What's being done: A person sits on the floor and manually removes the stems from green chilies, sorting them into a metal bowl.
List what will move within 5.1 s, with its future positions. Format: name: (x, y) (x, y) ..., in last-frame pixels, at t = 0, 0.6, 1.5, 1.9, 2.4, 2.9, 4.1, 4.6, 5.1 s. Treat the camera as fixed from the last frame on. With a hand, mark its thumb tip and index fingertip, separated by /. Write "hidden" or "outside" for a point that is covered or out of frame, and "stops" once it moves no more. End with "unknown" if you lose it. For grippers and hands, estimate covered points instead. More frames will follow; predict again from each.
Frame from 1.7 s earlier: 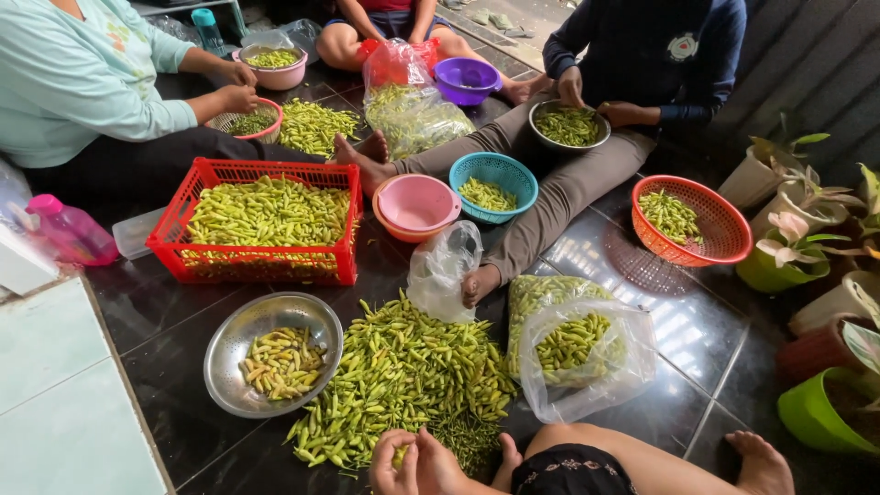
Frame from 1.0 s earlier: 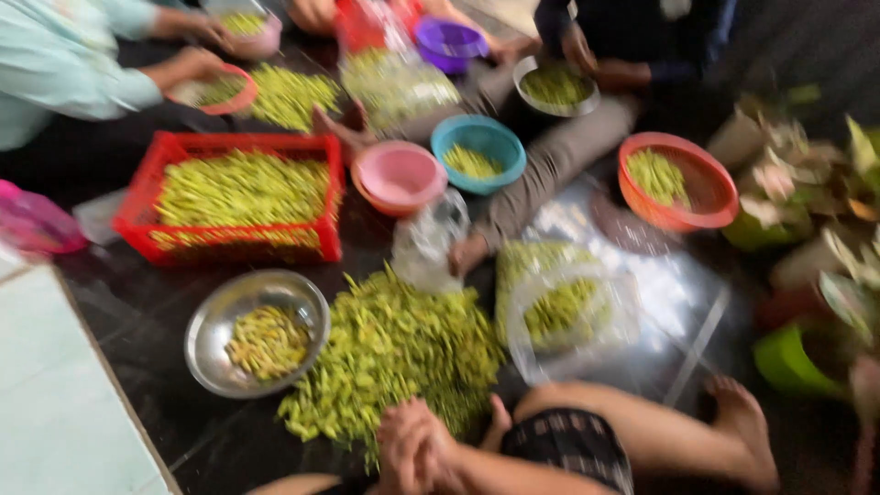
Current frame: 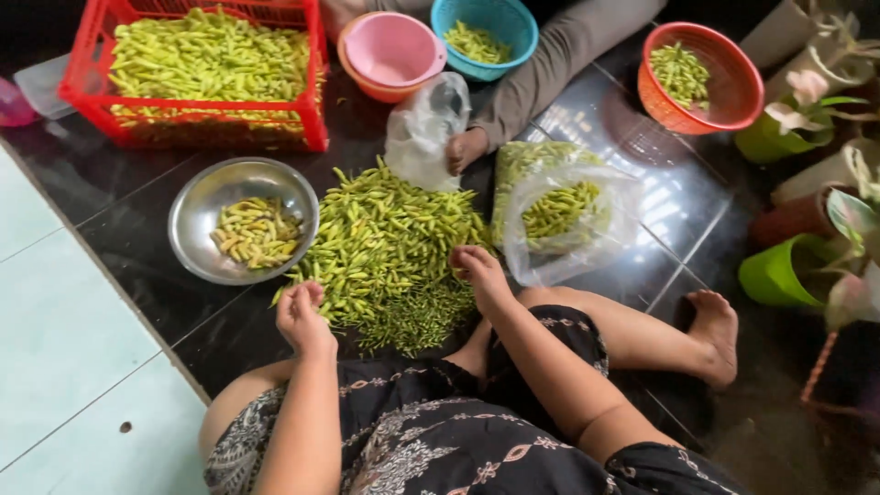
left hand: (300, 287)/(308, 287) (321, 296)/(328, 294) (401, 314)/(401, 310) (387, 315)/(386, 311) (376, 311)/(373, 309) (366, 318)/(364, 314) (410, 326)/(409, 323) (414, 311)/(409, 310) (414, 324)/(409, 323)
right hand: (461, 253)/(454, 248) (408, 246)/(411, 238) (404, 314)/(404, 308) (399, 336)/(407, 305) unknown

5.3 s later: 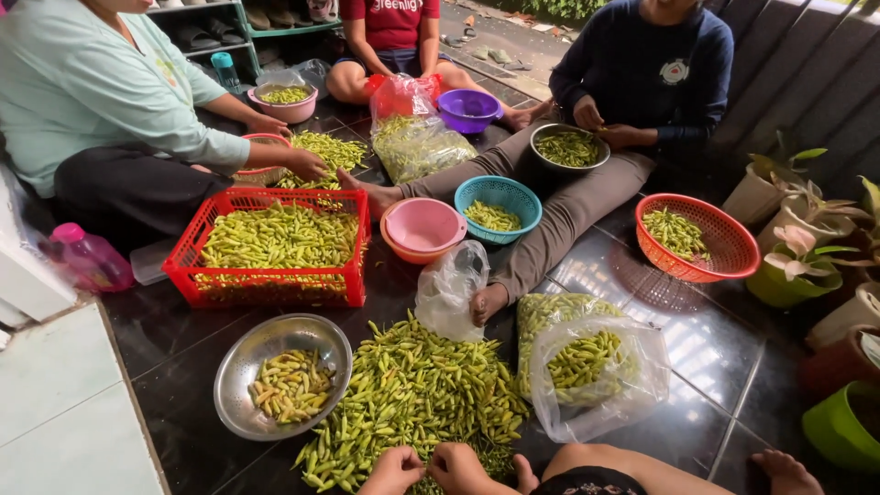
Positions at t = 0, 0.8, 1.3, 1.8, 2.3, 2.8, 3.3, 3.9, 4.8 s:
left hand: (423, 471)/(420, 470) (405, 455)/(415, 447) (349, 415)/(353, 420) (358, 432)/(359, 443) (365, 428)/(368, 437) (393, 438)/(395, 429) (402, 441)/(400, 434) (400, 439)/(397, 445) (351, 424)/(357, 427)
right hand: (435, 470)/(438, 469) (456, 472)/(460, 469) (422, 398)/(423, 397) (373, 397)/(378, 396) (386, 378)/(389, 378) (392, 411)/(392, 409) (395, 424)/(401, 425) (398, 426)/(403, 431) (405, 393)/(412, 397)

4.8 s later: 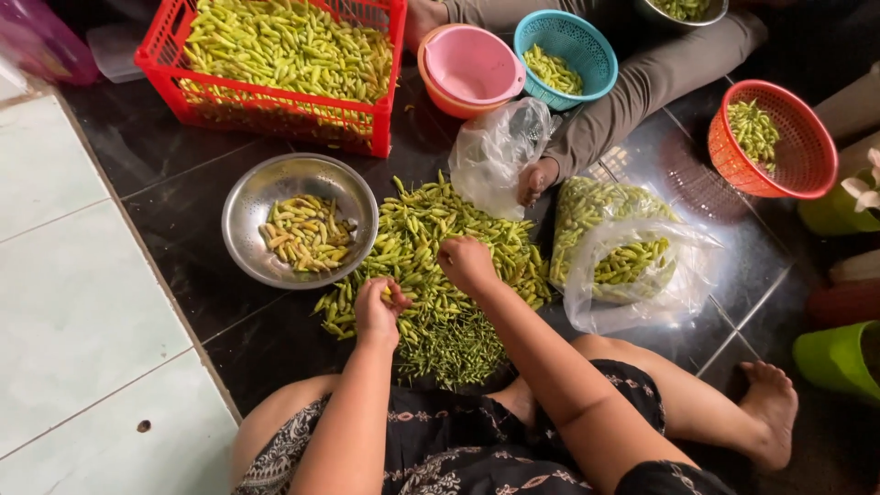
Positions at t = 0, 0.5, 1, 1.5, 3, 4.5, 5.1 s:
left hand: (383, 279)/(389, 282) (391, 285)/(398, 286) (397, 285)/(401, 284) (433, 298)/(433, 303) (412, 291)/(416, 288) (443, 306)/(439, 301) (439, 303)/(437, 298)
right hand: (440, 255)/(446, 260) (419, 219)/(421, 223) (431, 231)/(434, 232) (469, 320)/(469, 312) (459, 284)/(462, 280) (452, 302)/(453, 306) (447, 307)/(451, 311)

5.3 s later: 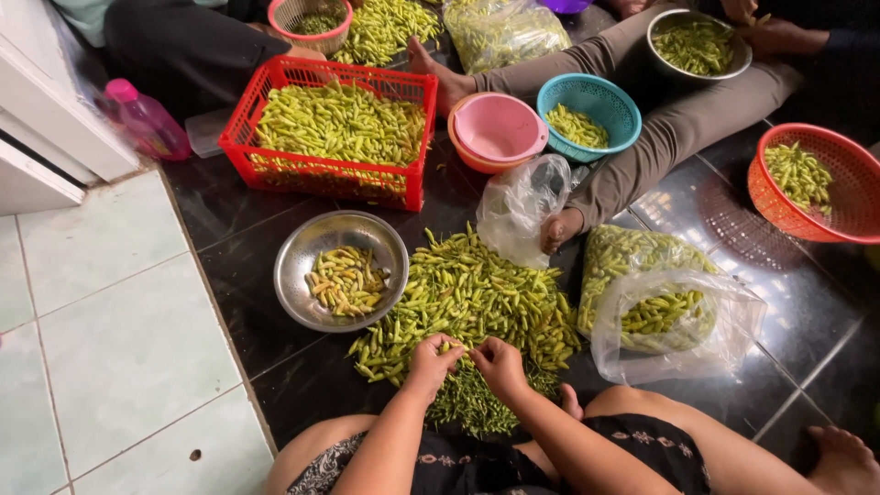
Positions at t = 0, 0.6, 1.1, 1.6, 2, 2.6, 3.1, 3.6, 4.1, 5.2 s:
pale yellow-green chili: (459, 346) (424, 350) (434, 353) hidden hidden hidden hidden hidden hidden hidden
light green chili: hidden hidden hidden (471, 366) (453, 363) (447, 352) (444, 354) hidden hidden hidden
light green chili: hidden hidden hidden hidden hidden hidden (488, 280) (460, 360) (462, 359) (447, 372)
left hand: (461, 346)/(458, 344) (425, 334)/(422, 333) (440, 335)/(439, 339) (479, 370)/(473, 367) (474, 367)/(469, 368) (448, 345)/(453, 336) (448, 343)/(450, 335) (461, 352)/(460, 349) (467, 357)/(460, 360) (462, 350)/(464, 348)
right hand: (473, 351)/(478, 357) (465, 265)/(464, 258) (471, 284)/(471, 284) (482, 357)/(489, 364) (492, 347)/(500, 354) (473, 284)/(476, 280) (491, 272)/(489, 273) (465, 363)/(469, 356) (467, 356)/(471, 360) (500, 315)/(501, 313)

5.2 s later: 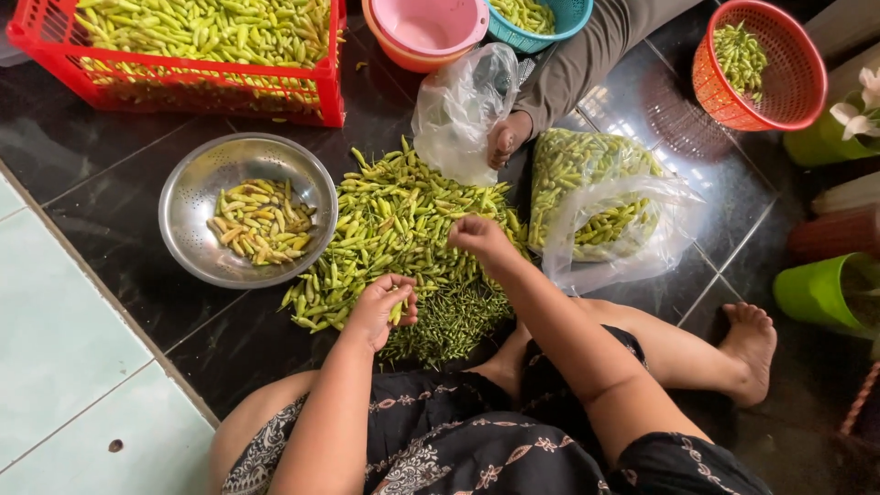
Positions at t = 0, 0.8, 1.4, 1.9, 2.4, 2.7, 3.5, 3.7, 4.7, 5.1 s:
small green chili: hidden hidden hidden (420, 300) (416, 302) (402, 316) (400, 316) hidden hidden hidden
small green chili: hidden hidden hidden hidden hidden hidden (460, 251) (426, 298) (392, 310) (388, 310)
left hand: (412, 286)/(413, 283) (415, 292)/(412, 295) (409, 286)/(409, 286) (429, 305)/(425, 302) (425, 303)/(421, 303) (418, 299)/(418, 297) (419, 293)/(416, 294) (425, 293)/(423, 296) (405, 286)/(404, 285) (397, 291)/(397, 281)
right hand: (449, 243)/(451, 240) (437, 286)/(435, 282) (445, 227)/(447, 228) (427, 297)/(433, 297) (427, 291)/(438, 299) (450, 288)/(454, 279) (465, 259)/(470, 249) (433, 298)/(435, 290) (449, 287)/(452, 273) (501, 242)/(509, 233)

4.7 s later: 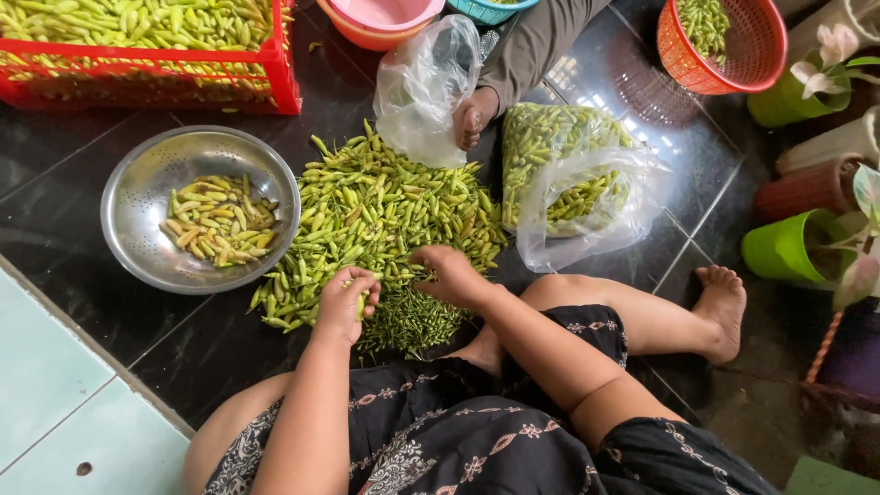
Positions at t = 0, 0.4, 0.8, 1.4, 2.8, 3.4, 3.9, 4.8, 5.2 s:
yellow-orange chili: hidden hidden (453, 225) (389, 275) (388, 268) (385, 268) (127, 229) hidden hidden
left hand: (373, 277)/(371, 275) (365, 282)/(364, 273) (374, 284)/(374, 277) (391, 277)/(388, 276) (382, 273)/(381, 276) (383, 272)/(381, 272) (257, 252)/(255, 244) (340, 264)/(344, 259) (379, 283)/(376, 279)
right hand: (419, 274)/(421, 259) (470, 222)/(478, 212) (456, 227)/(458, 212) (404, 262)/(411, 265) (399, 263)/(402, 261) (404, 258)/(407, 260) (428, 299)/(428, 298) (420, 230)/(425, 229) (394, 286)/(397, 284)

